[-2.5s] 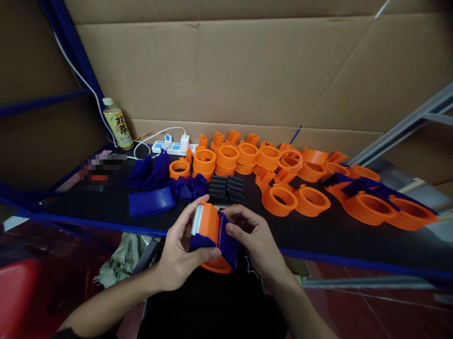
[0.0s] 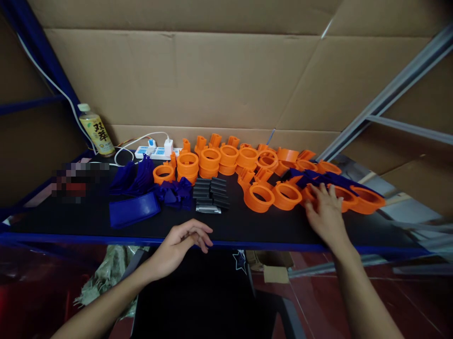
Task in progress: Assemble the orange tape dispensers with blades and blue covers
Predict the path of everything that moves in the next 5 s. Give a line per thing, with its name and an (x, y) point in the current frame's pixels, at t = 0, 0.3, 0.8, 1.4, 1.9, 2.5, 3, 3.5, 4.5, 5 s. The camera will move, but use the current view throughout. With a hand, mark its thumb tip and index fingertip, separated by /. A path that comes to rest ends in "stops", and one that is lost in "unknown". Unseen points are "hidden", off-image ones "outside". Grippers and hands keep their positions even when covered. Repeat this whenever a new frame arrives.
orange tape dispenser body: (285, 194) (285, 194) (294, 187) (198, 256) (181, 262) (185, 264) (193, 261) (194, 266) (197, 261) (201, 253)
serrated metal blade: hidden hidden hidden hidden hidden hidden (213, 209) (202, 209) (199, 206) (190, 201)
left hand: (202, 232)/(211, 229) (202, 232)/(212, 231) (202, 232)/(213, 229) (185, 213)/(200, 207) (185, 211)/(195, 216) (188, 214)/(197, 216) (194, 216)/(200, 216) (200, 221)/(203, 222) (192, 213)/(202, 211) (189, 210)/(197, 208)
right hand: (307, 198)/(308, 185) (308, 199)/(303, 186) (293, 204)/(294, 199) (216, 288)/(216, 277) (216, 216)/(212, 210) (215, 208)/(213, 210) (222, 210)/(222, 208) (211, 215)/(207, 214) (209, 197)/(205, 192) (221, 207)/(215, 199)

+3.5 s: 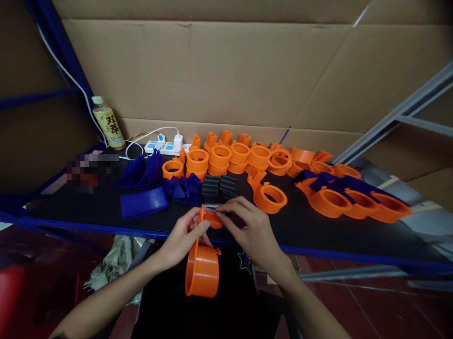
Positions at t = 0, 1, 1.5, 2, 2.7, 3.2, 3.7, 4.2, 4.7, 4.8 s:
orange tape dispenser body: (202, 263) (206, 258) (210, 251) (210, 253) (211, 254) (202, 255) (200, 259) (193, 259) stops
serrated metal blade: (212, 206) (209, 203) (200, 197) (203, 200) (205, 202) (200, 197) (202, 204) (201, 201) stops
black plastic insert: hidden hidden (218, 201) (204, 205) (205, 208) (200, 204) (203, 210) (201, 208) stops
left hand: (210, 219)/(212, 219) (202, 210)/(211, 209) (199, 206)/(206, 205) (203, 210)/(206, 208) (206, 213)/(207, 210) (195, 207)/(205, 206) (202, 211)/(207, 210) (198, 209)/(201, 208) stops
right hand: (221, 213)/(218, 212) (218, 195)/(214, 189) (233, 206)/(227, 197) (220, 212)/(213, 203) (220, 212)/(215, 205) (220, 210)/(210, 201) (214, 201)/(212, 203) (203, 183)/(200, 185) (197, 176)/(195, 176) (197, 175)/(195, 176)

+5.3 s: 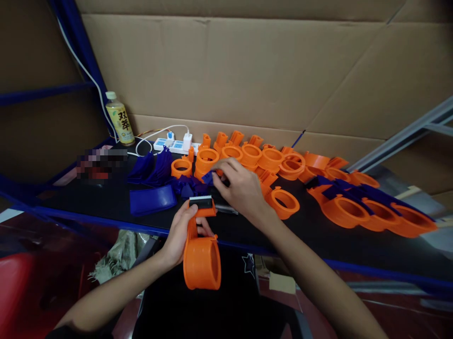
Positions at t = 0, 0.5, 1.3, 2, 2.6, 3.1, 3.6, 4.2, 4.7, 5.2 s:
serrated metal blade: (200, 198) (198, 196) (203, 200) (205, 201) (204, 205) (204, 205) (210, 205) stops
black plastic insert: (201, 203) (200, 202) (204, 205) (205, 208) (204, 211) (204, 211) (208, 210) (205, 214) stops
small blue side cap: (207, 178) (217, 199) (220, 212) (221, 215) (217, 218) (217, 219) (216, 221) stops
left hand: (198, 203)/(204, 205) (197, 203)/(202, 206) (199, 204)/(204, 214) (207, 210)/(207, 209) (212, 219)/(208, 211) (212, 220)/(210, 210) (223, 226)/(211, 198) (221, 226)/(206, 198) (207, 216)/(204, 199) (207, 221)/(204, 197)
right hand: (215, 174)/(213, 171) (223, 202)/(216, 186) (222, 219)/(218, 207) (228, 223)/(221, 208) (223, 225)/(217, 213) (223, 225)/(215, 209) (227, 226)/(220, 202) (228, 228)/(216, 207) stops

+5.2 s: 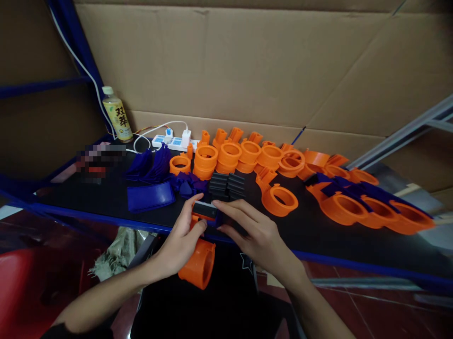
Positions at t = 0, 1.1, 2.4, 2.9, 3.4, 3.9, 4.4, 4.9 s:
orange tape dispenser body: (198, 258) (192, 253) (188, 251) (184, 253) (194, 247) (195, 248) (196, 238) (201, 250)
serrated metal blade: (206, 204) hidden hidden (202, 210) (195, 193) (199, 198) (199, 201) (200, 205)
black plastic insert: (205, 211) (202, 216) (211, 227) (197, 214) hidden hidden hidden (195, 210)
small blue side cap: (215, 220) (211, 227) (216, 244) (202, 229) (199, 209) (201, 213) (191, 203) (202, 226)
curved blue cover: hidden hidden hidden (170, 168) (215, 209) (210, 200) (208, 208) (220, 238)
left hand: (204, 218)/(202, 193) (217, 233)/(212, 201) (219, 250)/(210, 210) (206, 230)/(194, 204) (201, 209)/(190, 180) (201, 211)/(197, 183) (189, 201)/(182, 177) (215, 232)/(204, 190)
right hand: (224, 224)/(213, 203) (218, 229)/(212, 213) (162, 180)/(165, 182) (191, 158)/(185, 150) (217, 223)/(222, 213) (216, 214)/(222, 203) (212, 231)/(207, 203) (220, 216)/(217, 208)

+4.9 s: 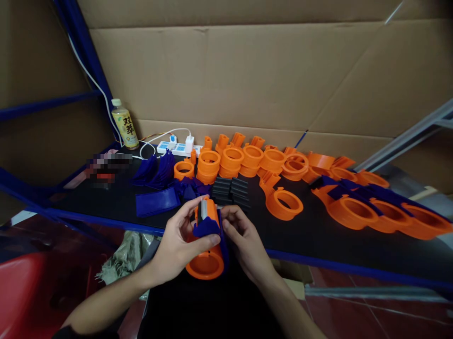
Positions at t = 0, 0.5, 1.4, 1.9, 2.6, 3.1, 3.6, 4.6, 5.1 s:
orange tape dispenser body: (205, 252) (203, 256) (210, 241) (348, 208) (318, 203) stops
orange tape dispenser body: (282, 201) (282, 201) (282, 201) (282, 201) (282, 201) (281, 198) (207, 248) (210, 254) (209, 257)
small blue side cap: (206, 229) (206, 239) (197, 209) (339, 174) hidden hidden hidden hidden hidden
curved blue cover: (223, 240) (221, 253) (215, 217) (356, 189) (312, 187) stops
serrated metal blade: hidden hidden hidden hidden hidden hidden hidden (229, 207) (219, 205)
left hand: (218, 235)/(207, 195) (217, 248)/(213, 202) (206, 209)/(195, 191) (213, 217)/(221, 204) (218, 224)/(230, 226) (220, 225)/(229, 214) (206, 207)/(212, 206) (217, 212)/(218, 213) (220, 217)/(221, 216)
right hand: (223, 219)/(220, 212) (219, 225)/(219, 223) (204, 263)/(224, 217) (340, 209)/(367, 194) (316, 203)/(320, 191) (283, 224)/(286, 219) (240, 222)/(233, 215) (241, 210)/(239, 209) (235, 210)/(227, 204)

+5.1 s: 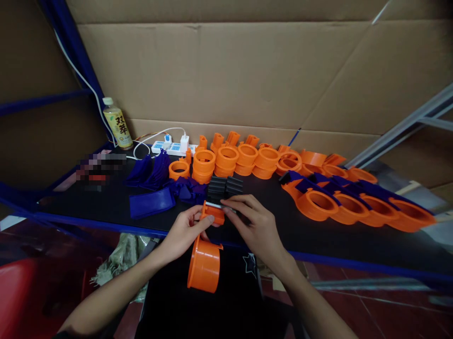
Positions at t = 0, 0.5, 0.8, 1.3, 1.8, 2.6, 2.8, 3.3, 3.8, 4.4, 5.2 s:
orange tape dispenser body: (205, 257) (206, 255) (207, 253) (211, 251) (209, 252) (210, 253) (207, 253) (192, 257) (194, 257) (197, 250) (196, 253)
serrated metal blade: (214, 204) (213, 202) (211, 200) (209, 198) (210, 200) (210, 200) (208, 199) (204, 199) (203, 201) (190, 196) (193, 198)
black plastic insert: hidden (237, 202) (237, 202) (219, 204) (211, 206) (210, 207) (208, 204) (203, 206) (203, 208) (193, 201) (196, 203)
left hand: (215, 216)/(217, 215) (212, 211)/(213, 210) (211, 209)/(212, 209) (210, 209)/(209, 207) (211, 211)/(211, 207) (212, 214)/(212, 208) (209, 210)/(210, 207) (202, 207)/(206, 208) (207, 213)/(206, 209) (189, 196)/(198, 205) (195, 200)/(195, 204)
right hand: (230, 208)/(222, 203) (243, 195)/(241, 191) (243, 195)/(242, 191) (229, 210)/(227, 203) (225, 213)/(218, 205) (221, 212)/(218, 208) (221, 211)/(219, 199) (220, 194)/(213, 190) (200, 193)/(198, 191) (221, 199)/(220, 197) (210, 214)/(201, 187)

